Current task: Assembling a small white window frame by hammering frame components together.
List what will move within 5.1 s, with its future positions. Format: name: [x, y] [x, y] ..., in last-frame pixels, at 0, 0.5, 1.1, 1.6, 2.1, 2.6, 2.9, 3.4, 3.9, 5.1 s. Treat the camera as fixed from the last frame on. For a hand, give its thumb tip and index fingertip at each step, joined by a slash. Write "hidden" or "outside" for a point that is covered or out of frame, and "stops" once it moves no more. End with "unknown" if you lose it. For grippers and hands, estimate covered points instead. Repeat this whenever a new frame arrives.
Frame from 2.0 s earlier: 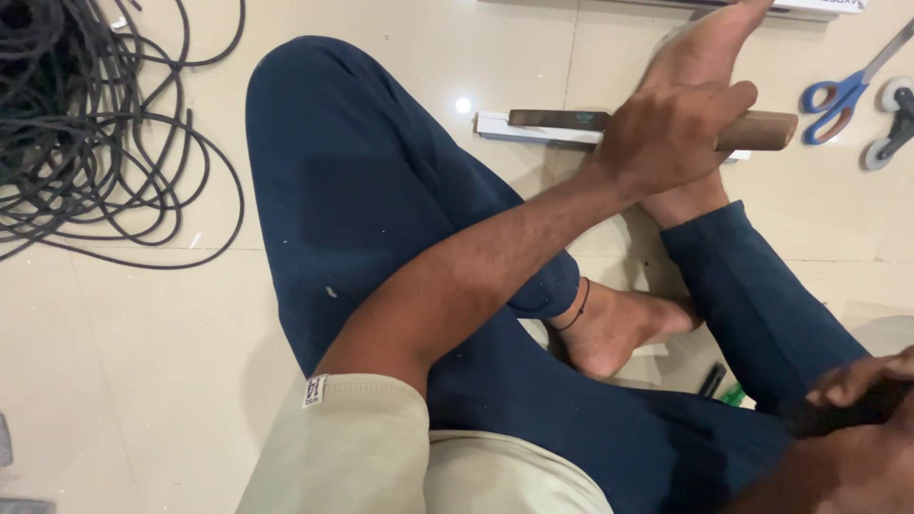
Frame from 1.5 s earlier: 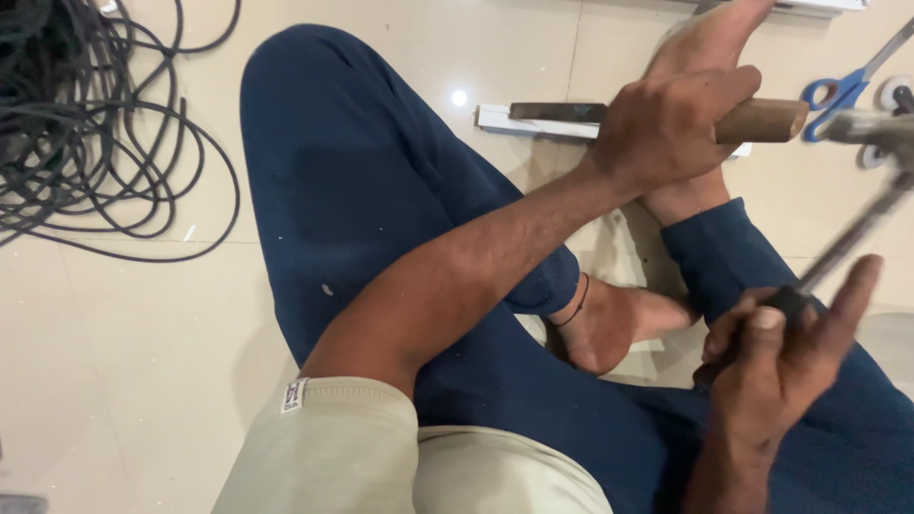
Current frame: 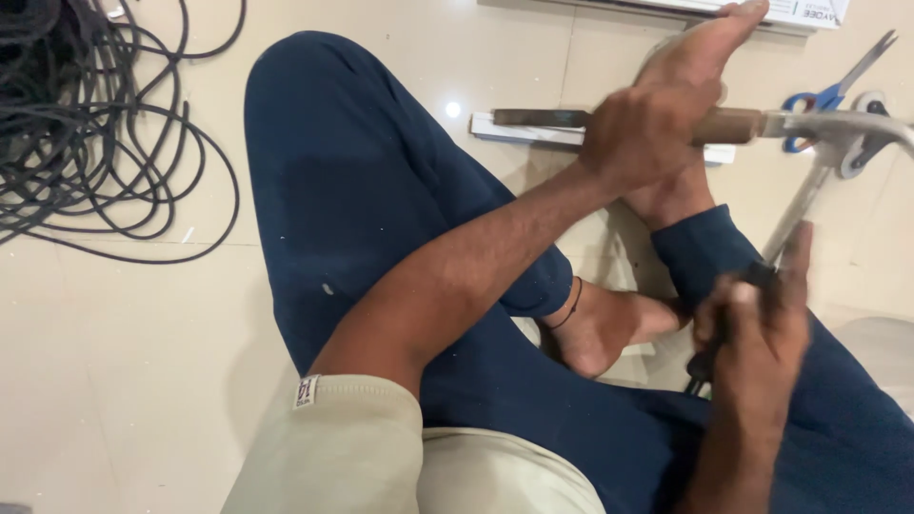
wooden-handled chisel: [628, 123] [607, 128] [612, 133] [604, 142] [601, 144] [623, 148] [611, 136] [632, 135] [636, 131] [650, 143]
claw hammer with black grip: [778, 250] [794, 264] [763, 259] [788, 274] [730, 268] [778, 295] [804, 293] [817, 306] [719, 302] [782, 336]
left hand: [704, 111]/[721, 90] [715, 122]/[711, 78] [724, 131]/[706, 92] [679, 147]/[680, 134] [674, 158]/[673, 145] [713, 153]/[717, 131] [688, 175]/[688, 145] [701, 185]/[735, 105] [719, 215]/[699, 158] [731, 232]/[726, 173]
right hand: [769, 292]/[838, 259] [760, 286]/[836, 243] [754, 282]/[809, 235] [744, 289]/[804, 247] [728, 292]/[786, 248] [756, 309]/[808, 274] [781, 311]/[846, 277] [794, 321]/[859, 289] [698, 326]/[769, 299] [742, 345]/[814, 330]

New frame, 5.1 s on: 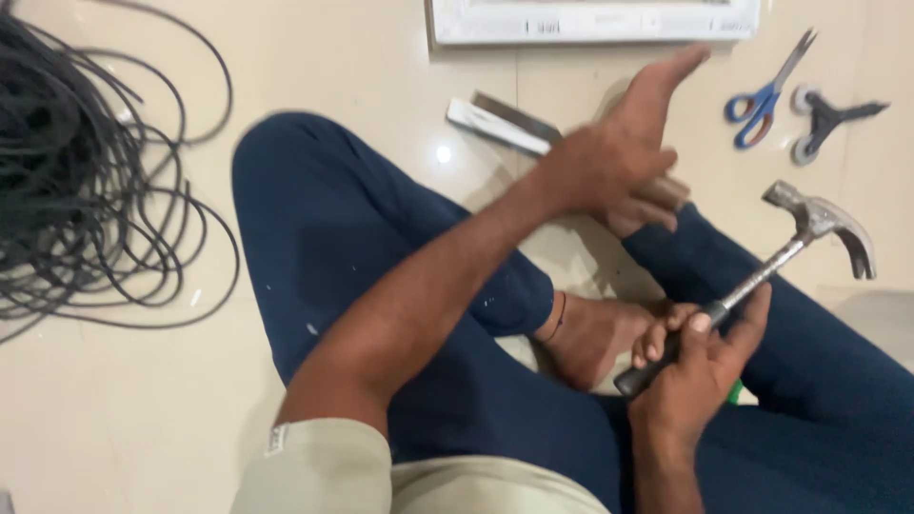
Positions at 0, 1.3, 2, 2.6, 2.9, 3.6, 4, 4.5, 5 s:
claw hammer with black grip: [737, 297] hidden hidden hidden hidden hidden [814, 371] [902, 341] outside
white plastic beading strip: [540, 144] [540, 144] [617, 116] [616, 83] [736, 21] [701, 61] [721, 42] [678, 58] [642, 53]
white window frame with mesh: [593, 17] [593, 17] [593, 17] outside outside [714, 13] stops

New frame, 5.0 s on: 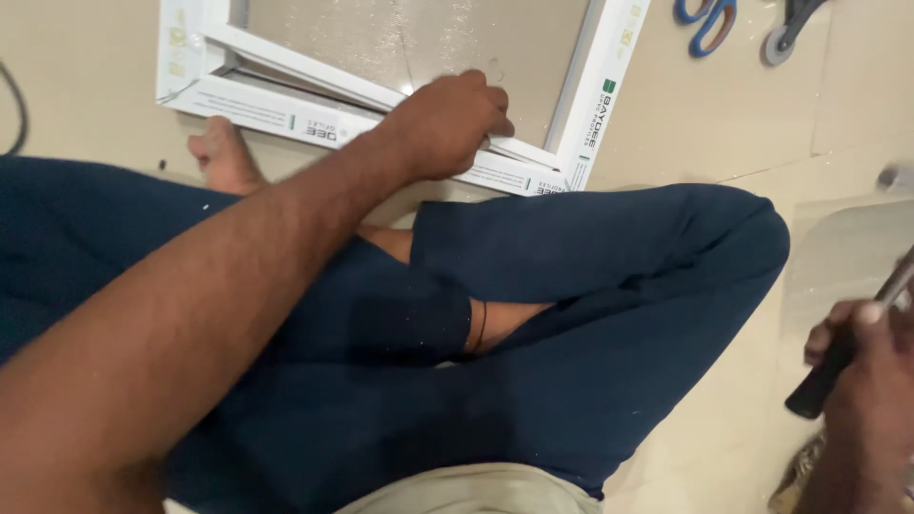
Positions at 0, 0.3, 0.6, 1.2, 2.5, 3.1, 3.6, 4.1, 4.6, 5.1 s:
claw hammer with black grip: [888, 293] [677, 151] [647, 132] [633, 143] [485, 122] [528, 122] [537, 111] [716, 54] [690, 83] [694, 48]
white plastic beading strip: [383, 97] [370, 88] [383, 98] [380, 96] [410, 61] [436, 57] [450, 44] [422, 38] [415, 42] [409, 41]
white window frame with mesh: [407, 43] [407, 43] [407, 43] [407, 43] outside outside outside outside outside outside
left hand: [482, 137]/[506, 133] [459, 130]/[493, 122] [458, 135]/[473, 133] [460, 132]/[474, 130] [359, 41]/[350, 18] [377, 39]/outside [383, 42]/outside [532, 124]/[516, 48] [524, 136]/[512, 66] [522, 138]/[508, 74]
right hand: [847, 312]/[866, 288] [676, 180]/[674, 117] [639, 154]/[634, 101] [623, 162]/[615, 111] [501, 151]/[479, 95] [536, 139]/[523, 104] [541, 139]/[551, 116] [707, 76]/[704, 16] [717, 89]/[682, 45] [683, 77]/[672, 22]

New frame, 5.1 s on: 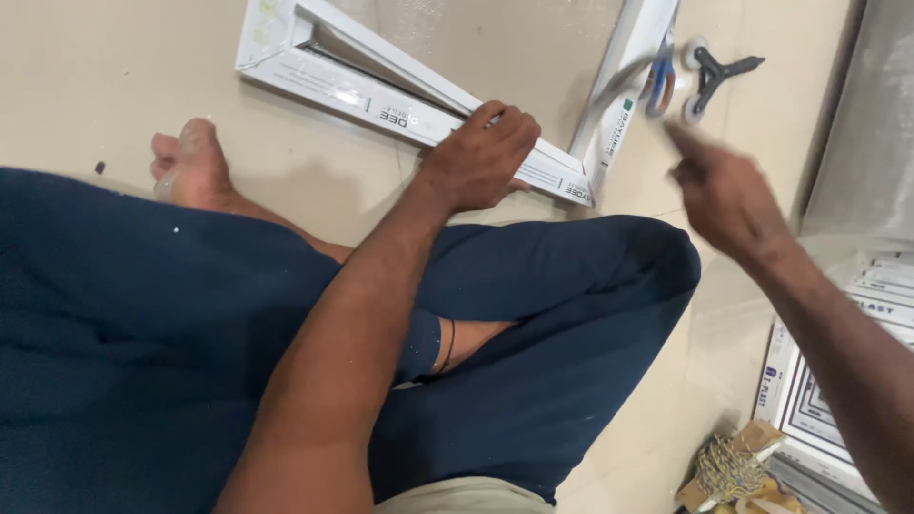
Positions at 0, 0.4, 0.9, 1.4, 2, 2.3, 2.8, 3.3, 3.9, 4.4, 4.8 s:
claw hammer with black grip: [683, 150] [661, 166] [516, 181] [512, 174] [526, 164] [520, 164] [518, 165] [523, 166] [525, 158] [517, 156] [526, 160]
white plastic beading strip: [440, 86] [442, 98] [457, 95] [463, 90] [489, 68] [494, 68] [490, 64] [496, 58] [505, 55] [512, 51] [515, 52]
white window frame with mesh: [471, 40] [479, 38] [513, 26] [515, 22] [525, 13] [530, 13] [522, 7] [517, 3] [518, 14] [522, 18] [526, 20]
left hand: [525, 192]/[527, 135] [506, 167]/[522, 119] [393, 81]/[382, 45] [406, 67]/[374, 4] [413, 35]/outside [401, 27]/outside [397, 20]/outside [396, 16]/outside [400, 16]/[342, 6] [403, 8]/[339, 18] [403, 3]/[342, 12]
right hand: [672, 170]/[667, 124] [651, 186]/[658, 128] [526, 204]/[508, 170] [515, 200]/[512, 162] [516, 183]/[526, 173] [508, 182]/[520, 166] [506, 180]/[513, 177] [509, 183]/[513, 180] [510, 178]/[515, 175] [506, 176]/[514, 171] [511, 176]/[519, 177]

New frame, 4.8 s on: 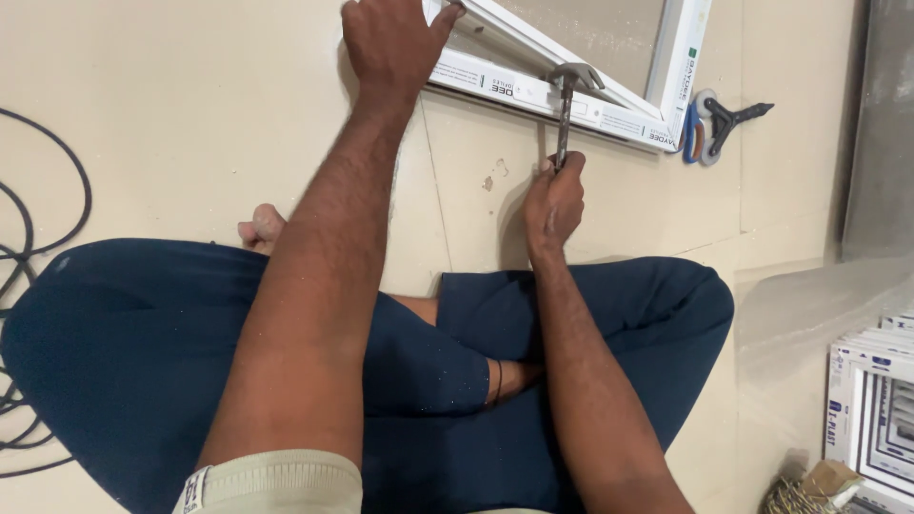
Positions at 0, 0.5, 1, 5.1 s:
claw hammer with black grip: [561, 150] [577, 163] [574, 160] [556, 180]
white plastic beading strip: [554, 51] [549, 55] [547, 58] [529, 107]
white window frame with mesh: [564, 23] [559, 23] [555, 21] [524, 129]
left hand: [456, 9]/[402, 17] [450, 14]/[398, 12] [463, 101]/outside [411, 92]/[440, 34]
right hand: [547, 165]/[554, 166] [570, 166]/[578, 169] [568, 171]/[606, 150] unknown

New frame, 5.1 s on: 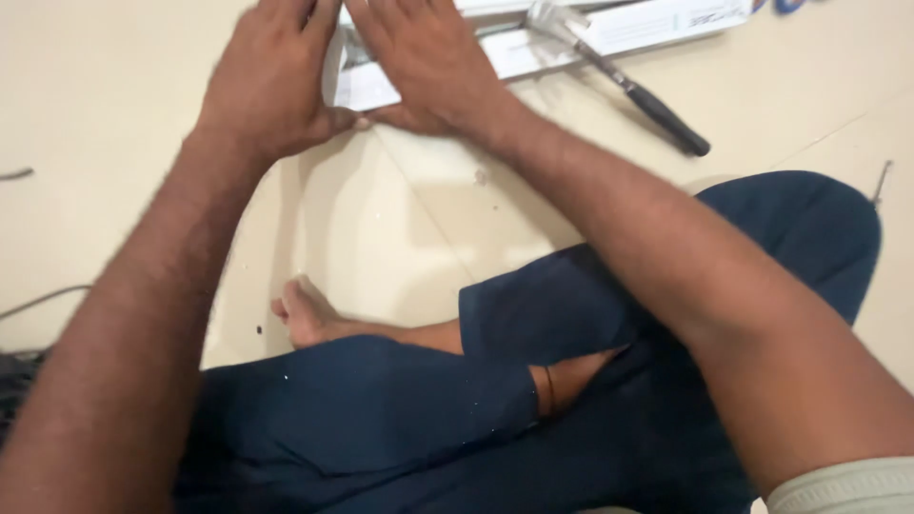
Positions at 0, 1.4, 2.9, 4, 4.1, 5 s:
claw hammer with black grip: [617, 76] outside outside stops
white plastic beading strip: [507, 6] outside [435, 45] [421, 47] [421, 46] [446, 69]
white window frame with mesh: [528, 36] outside outside outside outside outside
left hand: [358, 104]/[337, 14] [467, 83]/outside [433, 57]/[438, 30] [422, 53]/[426, 34] [419, 54]/[425, 36] [448, 92]/[453, 58]

